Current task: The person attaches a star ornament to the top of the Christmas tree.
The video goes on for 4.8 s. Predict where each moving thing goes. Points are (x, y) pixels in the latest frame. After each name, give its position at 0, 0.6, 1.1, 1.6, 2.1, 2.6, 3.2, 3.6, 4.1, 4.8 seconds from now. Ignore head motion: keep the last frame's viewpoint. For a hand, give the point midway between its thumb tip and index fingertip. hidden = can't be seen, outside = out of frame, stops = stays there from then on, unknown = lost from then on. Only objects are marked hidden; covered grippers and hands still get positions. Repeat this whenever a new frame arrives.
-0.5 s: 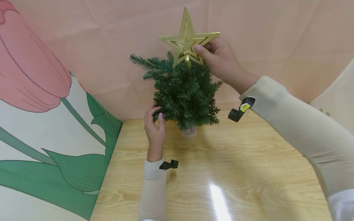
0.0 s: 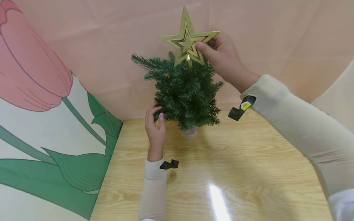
right hand: (203, 41) (204, 42) (202, 42) (203, 42) (203, 43) (206, 38) stops

